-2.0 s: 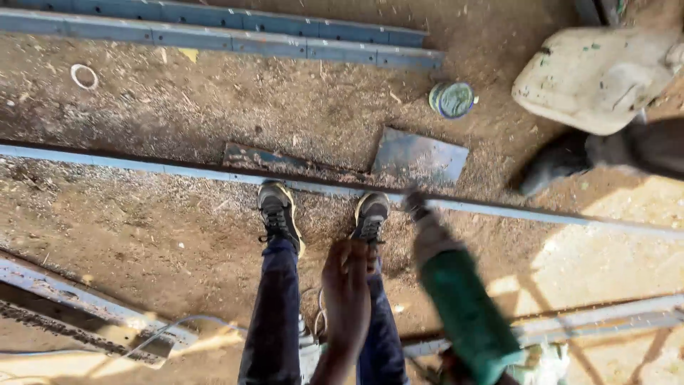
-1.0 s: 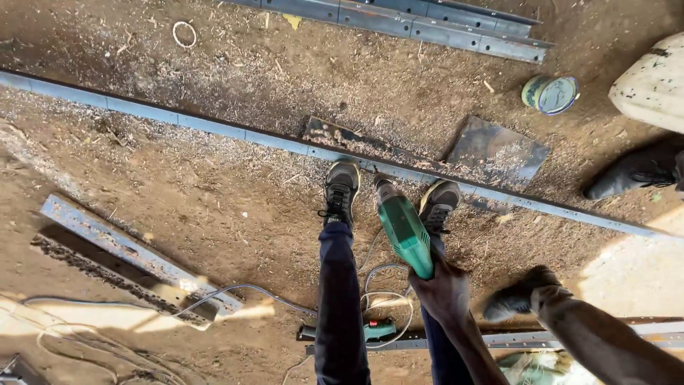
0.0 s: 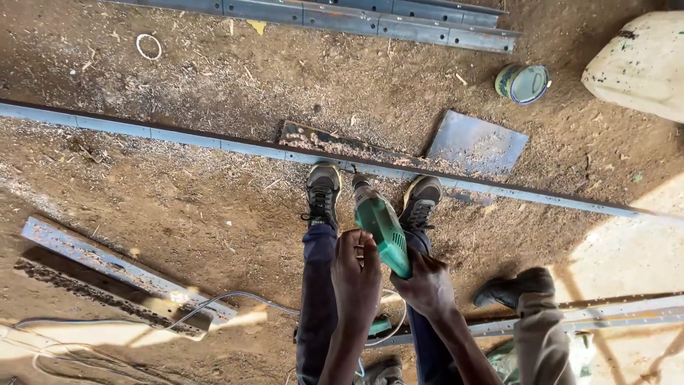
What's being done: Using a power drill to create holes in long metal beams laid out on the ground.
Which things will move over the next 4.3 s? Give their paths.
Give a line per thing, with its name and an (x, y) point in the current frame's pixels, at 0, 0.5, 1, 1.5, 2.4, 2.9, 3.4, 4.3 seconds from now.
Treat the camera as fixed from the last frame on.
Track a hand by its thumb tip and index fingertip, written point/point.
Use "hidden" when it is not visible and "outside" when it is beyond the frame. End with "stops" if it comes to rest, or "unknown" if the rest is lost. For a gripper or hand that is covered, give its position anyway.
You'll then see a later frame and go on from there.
green power drill: (382, 230) (381, 228) (366, 227) (370, 221) (372, 215) (370, 208) (365, 208) (362, 206)
left hand: (368, 245)/(372, 242) (370, 240)/(375, 238) (350, 224)/(348, 224) (336, 226)/(344, 227) (364, 216)/(364, 220) (357, 212)/(358, 215) (353, 209)/(354, 210) (348, 205)/(350, 205)
right hand: (396, 265)/(402, 251) (398, 265)/(402, 250) (381, 264)/(386, 270) (385, 264)/(385, 255) (380, 265)/(389, 257) (376, 258)/(386, 247) (372, 255)/(382, 240) (373, 251)/(378, 241)

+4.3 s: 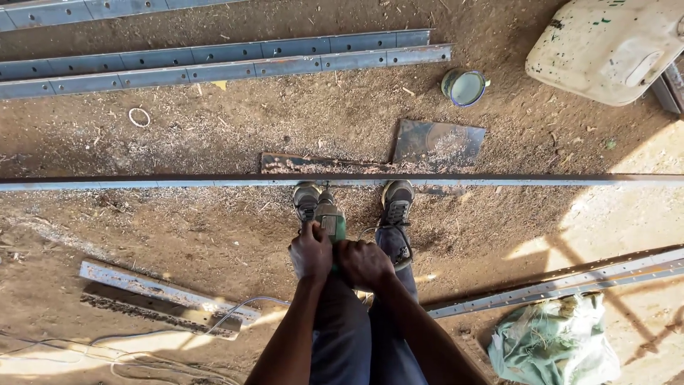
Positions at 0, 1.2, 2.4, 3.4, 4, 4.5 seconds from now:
left hand: (318, 229)/(320, 228) (360, 230)/(323, 219) (358, 233)/(331, 218) (361, 227)/(325, 218) stops

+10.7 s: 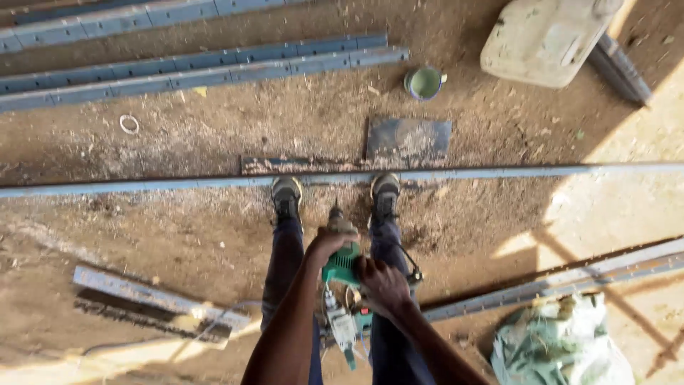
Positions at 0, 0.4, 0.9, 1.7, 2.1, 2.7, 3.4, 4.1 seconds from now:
green power drill: (341, 255) (356, 245) (355, 238) (355, 225) (353, 219) stops
left hand: (366, 237)/(331, 233) (384, 221)/(355, 212) (376, 218)/(347, 211) (359, 217)/(343, 212) (355, 223)/(353, 223) (342, 220)/(347, 216) stops
right hand: (365, 291)/(363, 271) (369, 271)/(373, 249) (371, 267)/(372, 249) (373, 264)/(371, 247) (369, 254)/(367, 245) (359, 239)/(363, 239) (352, 247)/(362, 239) (353, 255)/(361, 234)

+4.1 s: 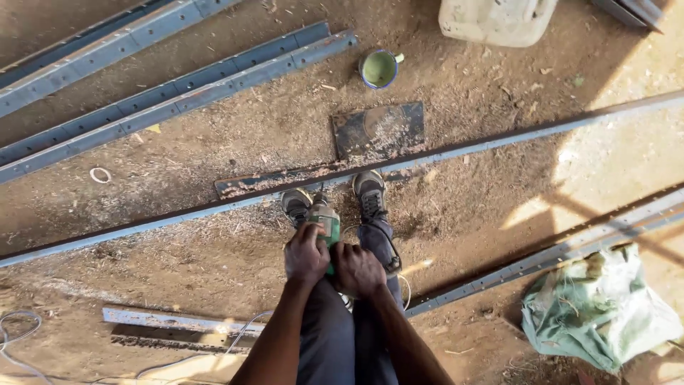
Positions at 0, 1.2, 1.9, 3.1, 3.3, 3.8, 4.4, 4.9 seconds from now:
left hand: (316, 234)/(321, 232) (314, 231)/(319, 229) (312, 229)/(317, 228) (312, 229)/(317, 228) (312, 229)/(317, 228) (312, 227)/(317, 226) (312, 227)/(317, 227) (316, 219)/(312, 217)
right hand: (333, 269)/(338, 246) (331, 263)/(329, 223) stops

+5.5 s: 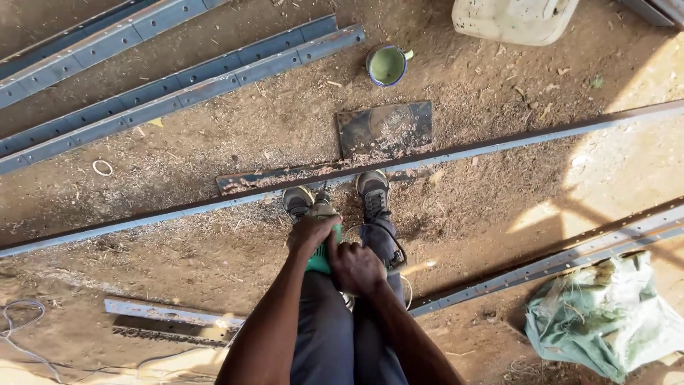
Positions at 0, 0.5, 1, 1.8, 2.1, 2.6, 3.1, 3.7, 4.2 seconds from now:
green power drill: (324, 235) (325, 237) (328, 240) (345, 269) (345, 263) (347, 251) (349, 253) (359, 255) (354, 250)
left hand: (350, 216)/(323, 224) (354, 221)/(327, 227) (349, 213)/(319, 219) (362, 254)/(344, 244) (364, 236)/(338, 230) (365, 222)/(340, 221) (365, 224)/(346, 223) (364, 229)/(347, 227) (368, 222)/(350, 224)
right hand: (337, 267)/(334, 233) (336, 267)/(335, 233) (342, 268)/(343, 256) (360, 308)/(360, 263) (367, 290)/(357, 249) (363, 283)/(354, 243) (363, 281)/(355, 244) (377, 279)/(361, 242) (376, 275)/(359, 237)

